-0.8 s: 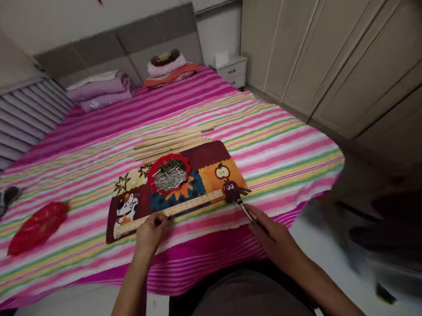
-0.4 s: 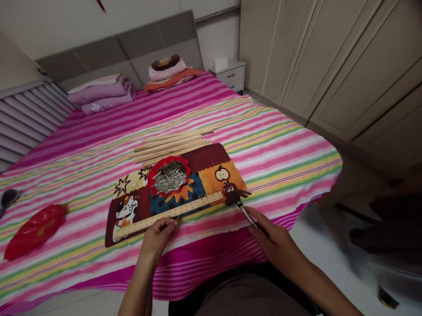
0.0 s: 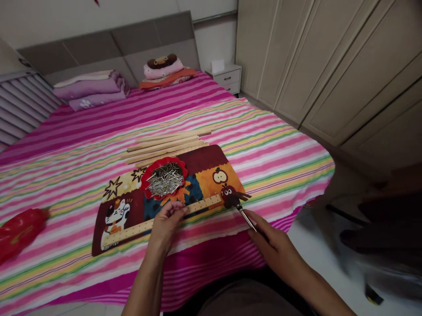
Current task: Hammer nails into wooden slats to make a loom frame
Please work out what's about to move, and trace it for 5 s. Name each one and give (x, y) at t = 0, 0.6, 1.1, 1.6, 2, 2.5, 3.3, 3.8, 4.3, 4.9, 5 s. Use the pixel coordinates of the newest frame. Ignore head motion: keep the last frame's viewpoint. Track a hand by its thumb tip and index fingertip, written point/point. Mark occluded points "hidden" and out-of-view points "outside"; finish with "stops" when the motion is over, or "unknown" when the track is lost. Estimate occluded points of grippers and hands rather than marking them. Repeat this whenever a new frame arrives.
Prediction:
claw hammer: (245, 216) (241, 217) (239, 219) (201, 209) (210, 210) (266, 210) (262, 206) (261, 209) (261, 211) (262, 214) (262, 215)
wooden slat with dotted holes: (163, 221) (163, 221) (163, 221) (163, 221) (163, 221) (159, 220) (179, 205) stops
small steel nail: (185, 207) (192, 202) (194, 203) (193, 204) (195, 204) hidden hidden hidden hidden hidden hidden
left hand: (189, 207)/(183, 206) (194, 201)/(189, 202) (195, 204)/(193, 204) (194, 205)/(194, 206) (194, 205)/(194, 205) (175, 216)/(176, 209) (164, 182)/(165, 181) (169, 180)/(168, 180) (169, 177)/(169, 180) (201, 189)/(196, 184) (203, 188)/(197, 186)
right hand: (250, 229)/(241, 210) (245, 229)/(236, 210) (243, 231)/(234, 211) (211, 221)/(195, 201) (219, 224)/(206, 202) (270, 219)/(263, 199) (265, 215)/(261, 199) (264, 219)/(258, 202) (264, 223)/(259, 204) stops

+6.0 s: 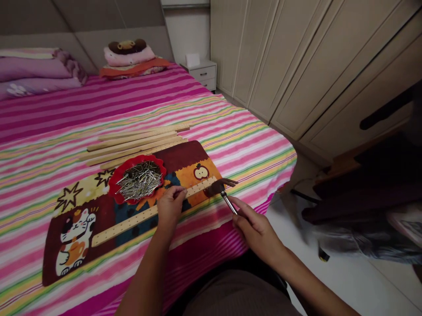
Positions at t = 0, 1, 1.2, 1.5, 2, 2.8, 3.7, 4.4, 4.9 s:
claw hammer: (230, 205) (222, 204) (227, 204) (225, 206) (225, 207) (228, 210) (227, 210) (215, 205) (191, 198)
small steel nail: hidden hidden hidden hidden (130, 183) (148, 191) (176, 192) (180, 192) (179, 195)
left hand: (185, 190)/(185, 191) (161, 187)/(163, 184) (142, 187)/(142, 183) (142, 186)/(143, 186) (129, 182)/(127, 182) (149, 190)/(141, 189) (179, 191)/(174, 191) (181, 192)/(180, 192) (181, 194)/(181, 195)
right hand: (235, 215)/(226, 198) (231, 217)/(219, 197) (236, 217)/(225, 198) (234, 219)/(223, 201) (236, 220)/(224, 201) (235, 223)/(223, 202) (235, 223)/(223, 202) (223, 218)/(210, 198) (198, 208)/(184, 192)

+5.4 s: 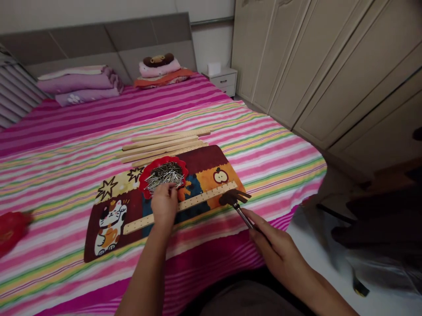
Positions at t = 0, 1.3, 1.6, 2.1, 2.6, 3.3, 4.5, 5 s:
claw hammer: (243, 215) (245, 223) (245, 221) (244, 223) (236, 220) (213, 204) (239, 218) (239, 219)
small steel nail: hidden (164, 184) (188, 191) (194, 194) (195, 196) (196, 197) hidden hidden
small steel nail: hidden hidden hidden hidden hidden hidden (166, 184) (179, 196)
left hand: (174, 188)/(176, 186) (165, 182)/(163, 183) (190, 193)/(186, 192) (196, 194)/(194, 193) (195, 196)/(195, 197) (196, 198)/(197, 200) (168, 184)/(165, 183) (183, 199)/(179, 193)
right hand: (252, 231)/(240, 208) (252, 236)/(240, 214) (252, 235)/(240, 212) (250, 236)/(238, 214) (243, 233)/(231, 210) (223, 216)/(209, 198) (249, 231)/(236, 210) (247, 233)/(235, 212)

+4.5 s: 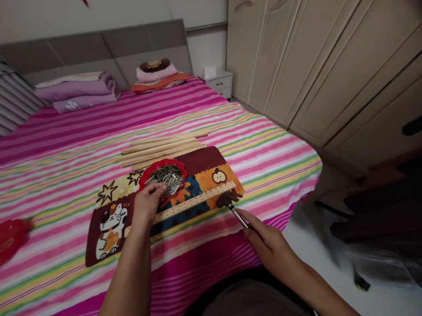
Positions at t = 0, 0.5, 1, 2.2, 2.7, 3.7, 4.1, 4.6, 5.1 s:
claw hammer: (238, 216) (238, 217) (238, 218) (227, 218) (199, 203) (233, 216) stops
small steel nail: (166, 185) (179, 196) (186, 198) (189, 198) (189, 202) hidden hidden hidden hidden
small steel nail: hidden hidden hidden hidden hidden (166, 187) (162, 186) (157, 182) (158, 185)
left hand: (168, 185)/(165, 185) (183, 199)/(179, 194) (188, 197)/(185, 195) (190, 199)/(189, 200) (190, 200)/(190, 203) (165, 187)/(166, 190) (163, 185)/(161, 186) (160, 182)/(156, 183) (160, 185)/(156, 186)
right hand: (248, 228)/(234, 209) (246, 230)/(234, 210) (245, 229)/(233, 209) (234, 230)/(221, 209) (208, 212)/(195, 197) (241, 228)/(228, 207) (241, 229)/(227, 209) (238, 229)/(227, 209) (237, 229)/(226, 209)

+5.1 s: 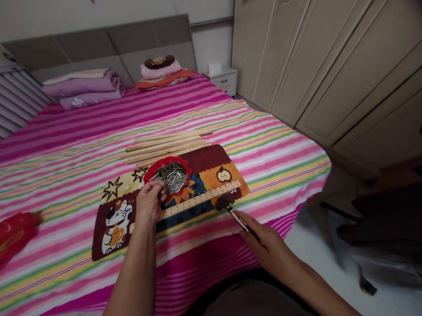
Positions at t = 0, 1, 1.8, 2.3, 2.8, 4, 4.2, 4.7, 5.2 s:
claw hammer: (237, 219) (237, 220) (198, 201) (234, 210) (238, 217) (227, 219) (207, 210) (198, 209) (231, 215)
small steel nail: (164, 183) (186, 199) (188, 201) hidden hidden hidden hidden hidden hidden
small steel nail: hidden hidden hidden hidden (164, 187) (181, 202) (182, 203) (182, 204) hidden
left hand: (165, 182)/(161, 183) (189, 198)/(185, 197) (189, 201)/(189, 202) (166, 191)/(166, 189) (164, 185)/(164, 188) (182, 203)/(181, 204) (182, 203)/(182, 204) (183, 205)/(183, 206) (167, 188)/(170, 185)
right hand: (243, 229)/(232, 209) (243, 232)/(230, 211) (205, 211)/(190, 195) (245, 225)/(232, 204) (247, 228)/(233, 208) (236, 231)/(222, 211) (216, 221)/(202, 205) (208, 220)/(193, 203) (242, 228)/(229, 208)

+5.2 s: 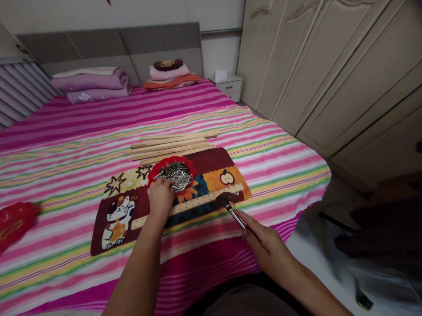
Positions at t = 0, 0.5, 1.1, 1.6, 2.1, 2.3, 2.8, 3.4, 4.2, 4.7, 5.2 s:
claw hammer: (235, 216) (236, 217) (234, 219) (231, 222) (230, 223) (229, 224) (227, 225) (187, 205) (232, 217) stops
small steel nail: hidden hidden (161, 189) (160, 212) (166, 208) (173, 203) (178, 202) (180, 204) hidden hidden hidden
small steel nail: hidden hidden hidden hidden hidden hidden hidden hidden hidden (163, 197) (171, 205)
left hand: (170, 186)/(173, 183) (165, 186)/(165, 186) (159, 190)/(160, 191) (156, 212)/(153, 215) (167, 208)/(164, 208) (175, 203)/(170, 202) (180, 202)/(177, 202) (179, 205)/(179, 205) (161, 186)/(162, 187) (164, 198)/(161, 196) (172, 204)/(169, 204)
right hand: (246, 229)/(233, 209) (244, 229)/(233, 208) (243, 231)/(230, 211) (239, 234)/(227, 214) (236, 235)/(224, 214) (235, 234)/(223, 213) (234, 236)/(221, 216) (195, 216)/(181, 200) (241, 229)/(229, 209) (240, 231)/(229, 211) (238, 233)/(227, 212)

